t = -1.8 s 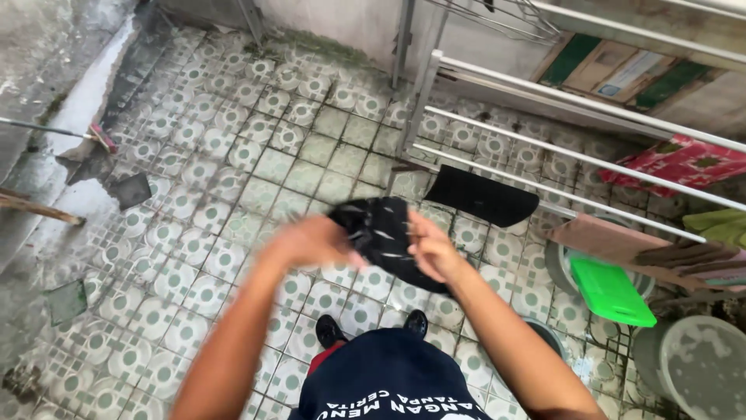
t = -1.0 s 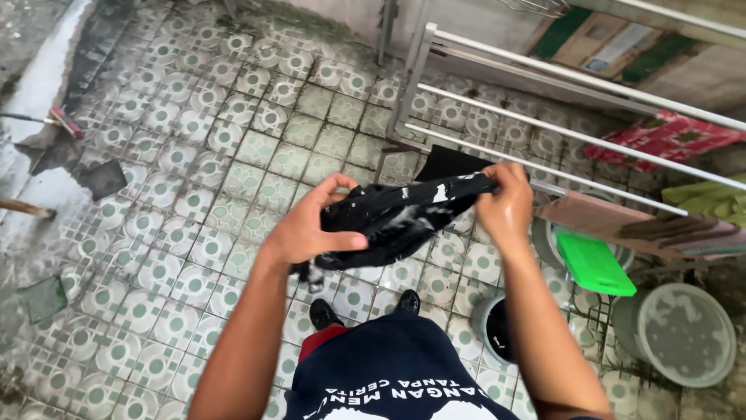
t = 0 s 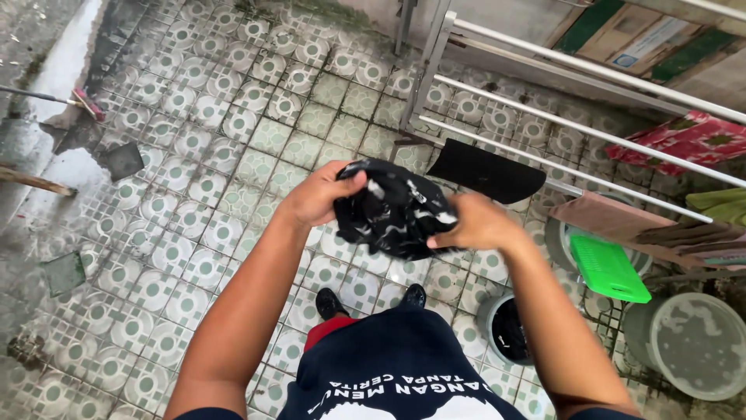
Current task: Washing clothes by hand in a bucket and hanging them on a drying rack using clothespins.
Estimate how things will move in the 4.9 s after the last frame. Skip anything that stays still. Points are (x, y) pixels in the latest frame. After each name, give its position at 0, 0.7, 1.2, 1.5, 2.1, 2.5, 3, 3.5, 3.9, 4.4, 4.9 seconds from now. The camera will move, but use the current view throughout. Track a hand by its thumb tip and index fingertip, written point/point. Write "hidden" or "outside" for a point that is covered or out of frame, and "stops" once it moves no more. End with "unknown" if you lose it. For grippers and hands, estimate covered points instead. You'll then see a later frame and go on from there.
black T-shirt with white splashes: (394, 211) (409, 212) (403, 221) (400, 228) (419, 218) (467, 225) (532, 213) (375, 249) (421, 203) (386, 204) (373, 202)
left hand: (362, 176)/(381, 179) (381, 202)/(394, 182) (385, 217)/(411, 194) (394, 251)/(410, 215) (327, 211)/(329, 209) (387, 257)/(380, 164) (393, 241)/(396, 221) (409, 204)/(403, 204) (385, 238)/(370, 232) (355, 208)/(409, 171) (255, 164)/(287, 146)
right hand: (432, 240)/(429, 201) (432, 215)/(425, 204) (461, 196)/(465, 178) (408, 246)/(396, 232) (535, 171)/(534, 172) (532, 244)/(519, 208) outside (411, 222)/(418, 221) (472, 115)/(475, 107) (434, 219)/(420, 221) (499, 190)/(495, 171)

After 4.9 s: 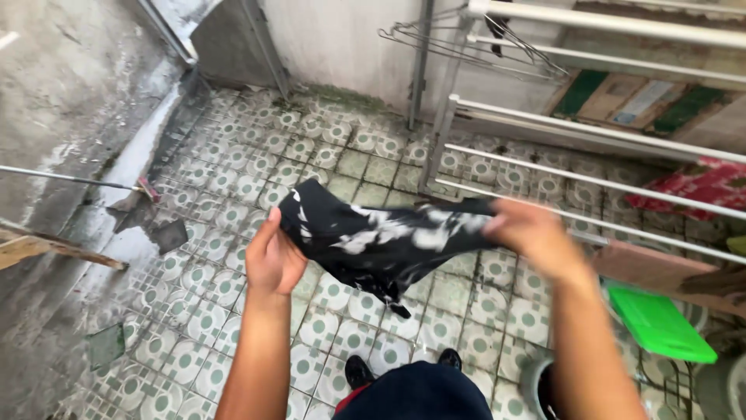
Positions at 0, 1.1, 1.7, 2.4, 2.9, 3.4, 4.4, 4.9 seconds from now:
black T-shirt with white splashes: (379, 243) (409, 264) (296, 279) (206, 327) (282, 267) (273, 253) (276, 271) (308, 282)
wire clothes hanger: hidden hidden hidden hidden hidden hidden (326, 157) (277, 208)
left hand: (278, 212)/(305, 197) (336, 237)/(321, 217) (213, 232)/(225, 218) (160, 261)/(171, 244) (238, 202)/(246, 185) (233, 182)/(235, 162) (273, 209)/(279, 183) (212, 229)/(218, 207)
right hand: (493, 229)/(489, 213) (483, 184)/(474, 181) (322, 105)/(304, 38) outside unknown

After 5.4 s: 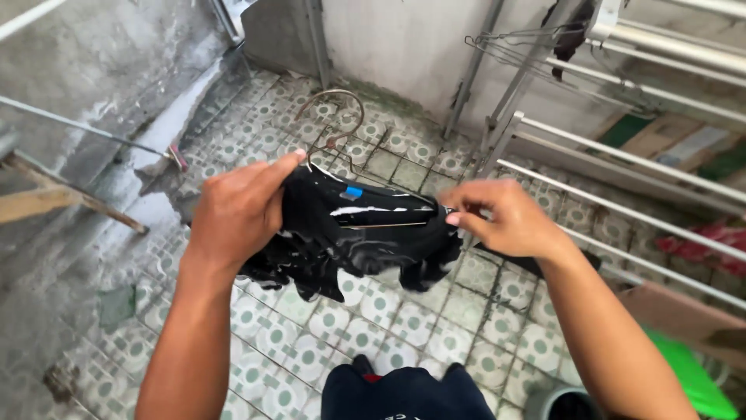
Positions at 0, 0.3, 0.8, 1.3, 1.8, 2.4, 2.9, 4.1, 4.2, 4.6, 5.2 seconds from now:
black T-shirt with white splashes: (356, 239) (338, 232) (336, 183) (312, 95) (302, 32) outside outside outside outside outside outside
wire clothes hanger: (340, 175) (296, 170) (275, 88) (343, 23) outside outside outside outside outside outside outside
left hand: (280, 180)/(300, 154) (275, 186)/(297, 158) (248, 118)/(267, 89) (252, 53)/(256, 45) outside outside outside outside outside outside outside
right hand: (452, 220)/(445, 205) (421, 222)/(431, 218) (386, 142)/(400, 87) (355, 40)/(363, 44) outside/(396, 2) outside outside outside outside outside outside

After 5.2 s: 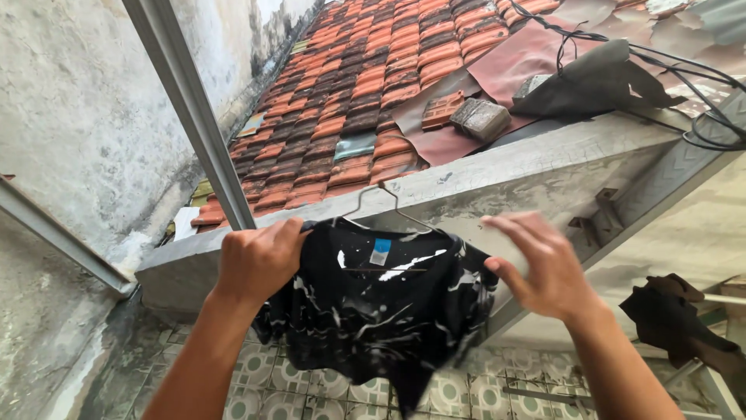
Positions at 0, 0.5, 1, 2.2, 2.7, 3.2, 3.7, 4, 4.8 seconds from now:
black T-shirt with white splashes: (375, 306) (381, 303) (408, 284) (652, 112) (672, 102) (694, 90) (694, 90) (694, 90) hidden
wire clothes hanger: (385, 215) (423, 213) (491, 189) hidden hidden hidden hidden hidden hidden
left hand: (305, 230)/(296, 228) (346, 235)/(331, 233) (293, 219)/(287, 214) (315, 245)/(310, 233) unknown
right hand: (483, 257)/(487, 219) (478, 232)/(483, 237) (531, 208)/(533, 208) outside unknown

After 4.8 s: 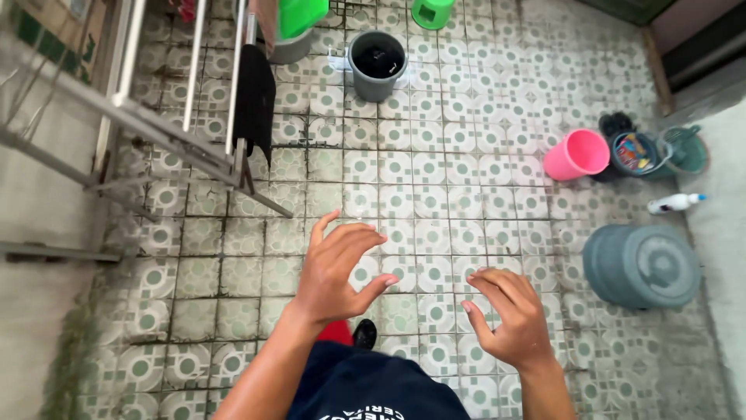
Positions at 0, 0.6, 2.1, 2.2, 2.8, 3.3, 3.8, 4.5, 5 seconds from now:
black drawstring shorts: hidden hidden (374, 52) (378, 35) outside outside outside outside outside
left hand: (394, 276)/(379, 241) (424, 12)/outside (379, 24)/(375, 22) outside outside outside outside outside outside
right hand: (464, 300)/(469, 281) outside (388, 54)/(388, 57) (387, 35)/(388, 37) outside outside outside outside outside

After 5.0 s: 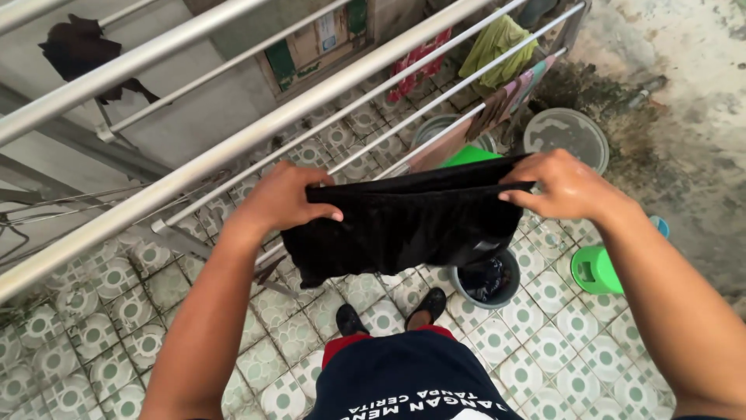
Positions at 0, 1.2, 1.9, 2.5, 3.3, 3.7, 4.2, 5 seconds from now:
black drawstring shorts: (402, 226) (367, 203) (392, 224) (395, 216) (401, 196) (391, 201) (397, 202) (365, 191)
left hand: (336, 217)/(327, 185) (324, 214)/(301, 195) (375, 231)/(381, 196) (410, 240)/(411, 212) (393, 216)/(389, 176) (387, 226)/(397, 206) (370, 187)/(374, 174) (350, 179)/(343, 174)
right hand: (508, 200)/(514, 189) (430, 189)/(441, 174) (388, 269)/(389, 217) (413, 194)/(401, 183) (418, 213)/(416, 189) (410, 182)/(394, 170) (391, 220)/(391, 206) (377, 204)/(374, 215)

